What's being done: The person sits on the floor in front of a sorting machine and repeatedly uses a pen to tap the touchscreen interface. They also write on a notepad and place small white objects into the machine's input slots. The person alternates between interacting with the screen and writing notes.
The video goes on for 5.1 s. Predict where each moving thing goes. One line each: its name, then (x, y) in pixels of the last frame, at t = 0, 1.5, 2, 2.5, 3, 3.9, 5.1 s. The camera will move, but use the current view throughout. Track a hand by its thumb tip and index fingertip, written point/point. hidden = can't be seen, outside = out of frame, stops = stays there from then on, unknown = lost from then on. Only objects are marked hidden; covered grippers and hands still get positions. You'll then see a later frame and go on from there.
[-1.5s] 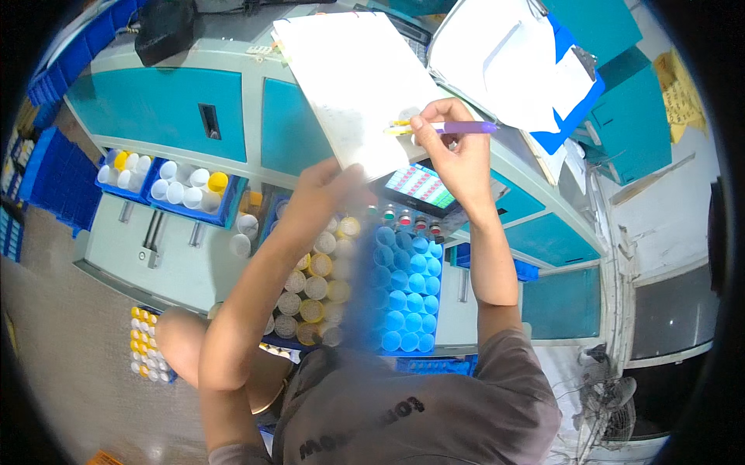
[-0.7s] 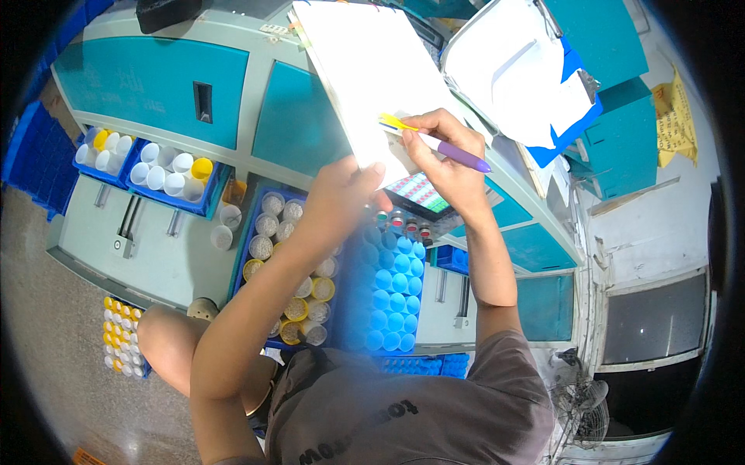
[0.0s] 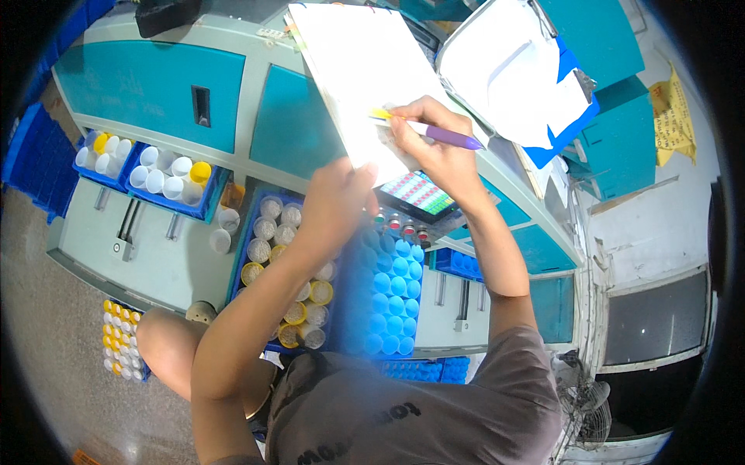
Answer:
white paper notepad: (370, 84) (358, 86) (352, 87) (352, 97) (356, 96) (348, 100) (336, 107)
white pen with purple grip and yellow clip: (426, 130) (418, 142) (411, 147) (413, 130) (418, 123) (414, 117) (410, 121)
left hand: (373, 165)/(377, 178) (370, 169)/(372, 177) (363, 172)/(364, 183) (356, 178)/(359, 188) (358, 180)/(356, 200) (357, 186)/(358, 198) (346, 194)/(346, 211)
right hand: (392, 122)/(396, 118) (386, 133)/(392, 125) (377, 138)/(381, 130) (415, 129)/(421, 110) (414, 128)/(409, 143) (359, 112)/(372, 119) (360, 113)/(367, 119)

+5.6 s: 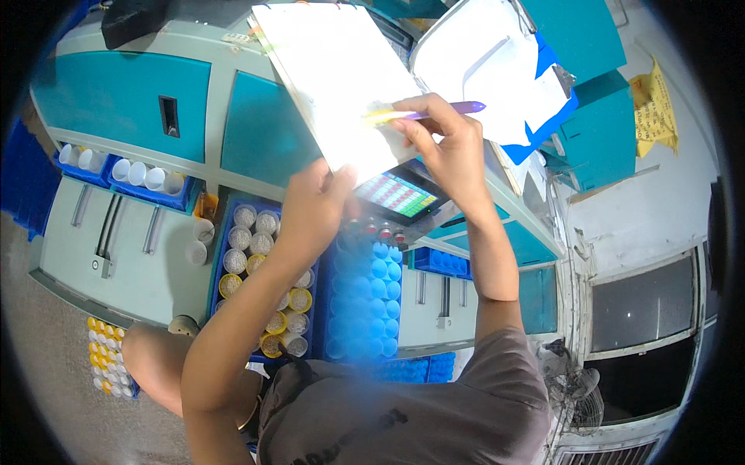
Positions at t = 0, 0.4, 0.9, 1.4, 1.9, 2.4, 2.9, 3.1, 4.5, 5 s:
white pen with purple grip and yellow clip: (423, 113) (405, 128) (402, 130) (400, 128) (433, 97) (398, 97) (394, 98) (393, 99) hidden hidden
left hand: (354, 167)/(355, 173) (353, 168)/(356, 181) (348, 167)/(351, 179) (348, 165)/(350, 178) (349, 166)/(352, 179) (348, 167)/(348, 187) (347, 170)/(350, 181) (346, 170)/(350, 181) (501, 452)/outside (231, 266)/(235, 250)
right hand: (398, 129)/(397, 111) (375, 131)/(375, 120) (371, 131)/(371, 122) (365, 130)/(367, 121) (441, 75)/(387, 78) (344, 101)/(357, 114) stops

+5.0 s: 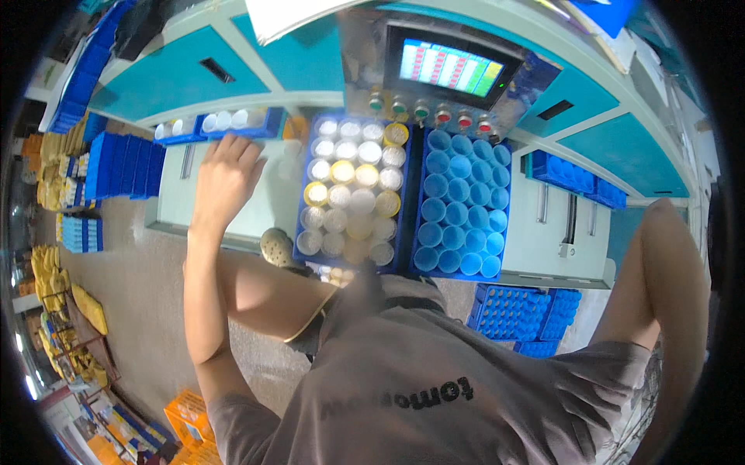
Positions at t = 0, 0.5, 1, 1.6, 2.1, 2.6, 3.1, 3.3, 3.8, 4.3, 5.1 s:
thin dark red stylus pen: hidden hidden (602, 10) (597, 11) outside (575, 0) (502, 119) (495, 118) (484, 117) (469, 106) (475, 134)
left hand: (260, 164)/(260, 149) (264, 200)/(259, 179) (258, 209)/(251, 188) (275, 225)/(271, 202) (270, 231)/(265, 208) (265, 188)/(261, 160) (273, 185)/(271, 161) stops

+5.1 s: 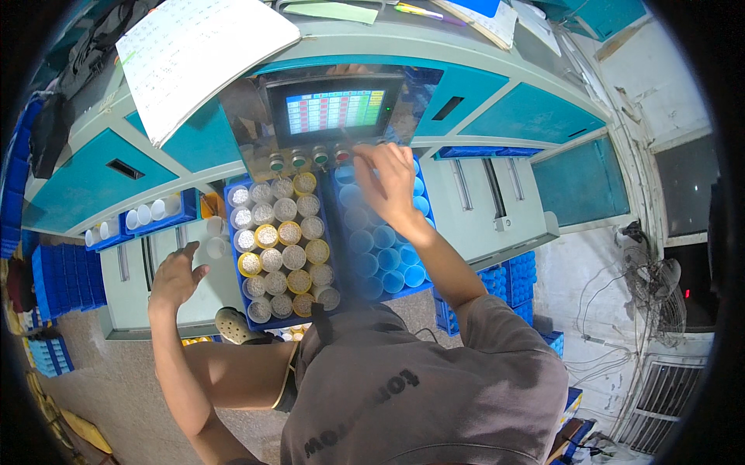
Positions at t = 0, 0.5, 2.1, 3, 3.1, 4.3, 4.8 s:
thin dark red stylus pen: (368, 164) (367, 168) (375, 155) (365, 146) (363, 147) (383, 143) (382, 141)
right hand: (362, 160)/(357, 150) (358, 158)/(355, 153) (370, 152)/(369, 144) (357, 154)/(358, 136) (357, 155)/(357, 137) (377, 143)/(376, 131) (375, 142)/(376, 130)

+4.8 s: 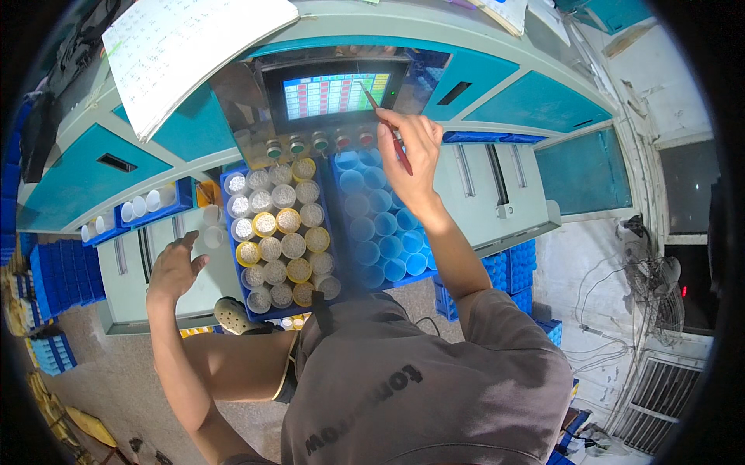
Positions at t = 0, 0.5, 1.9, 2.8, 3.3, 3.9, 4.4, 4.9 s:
white paper notepad: (186, 49) (186, 49) (186, 49) (186, 49) (186, 49) (186, 49) (175, 32) (172, 36)
white pen with purple grip and yellow clip: outside outside outside outside outside outside outside (182, 39)
thin dark red stylus pen: (387, 128) (380, 131) (347, 128) (370, 149) hidden hidden hidden hidden
left hand: (204, 260)/(194, 234) (204, 260)/(194, 233) (204, 260)/(194, 232) (204, 262)/(194, 236) (209, 257)/(198, 236) (207, 246)/(195, 221) (128, 112)/(165, 105) (182, 89)/(213, 80)
right hand: (379, 129)/(380, 115) (372, 134)/(373, 121) (347, 134)/(343, 116) (366, 144)/(362, 134) unknown

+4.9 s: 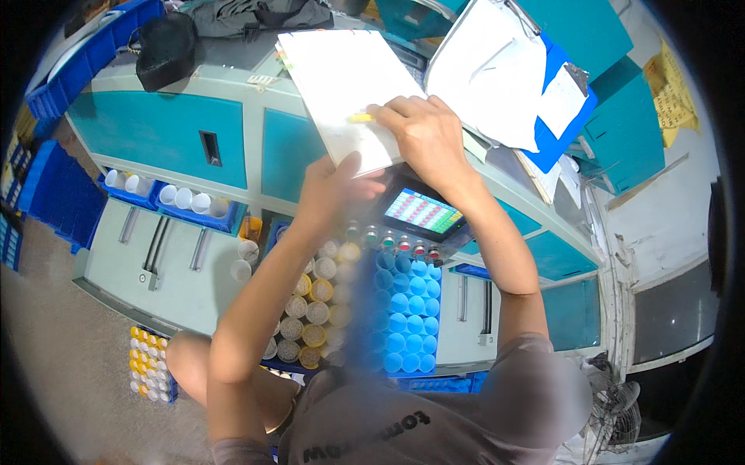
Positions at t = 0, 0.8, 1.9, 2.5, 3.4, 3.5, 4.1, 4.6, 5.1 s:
white pen with purple grip and yellow clip: (384, 117) (377, 129) (374, 123) (460, 131) (424, 110) (403, 100) (399, 95) stops
left hand: (356, 151)/(368, 157) (363, 155)/(372, 162) (364, 156)/(373, 163) (360, 154)/(369, 164) (363, 158)/(368, 167) (365, 158)/(369, 166) stops
right hand: (391, 128)/(376, 112) (384, 145)/(375, 121) (385, 142)/(376, 119) (452, 131)/(444, 122) (428, 87)/(389, 115) (376, 96)/(367, 108) (361, 103)/(368, 115) stops

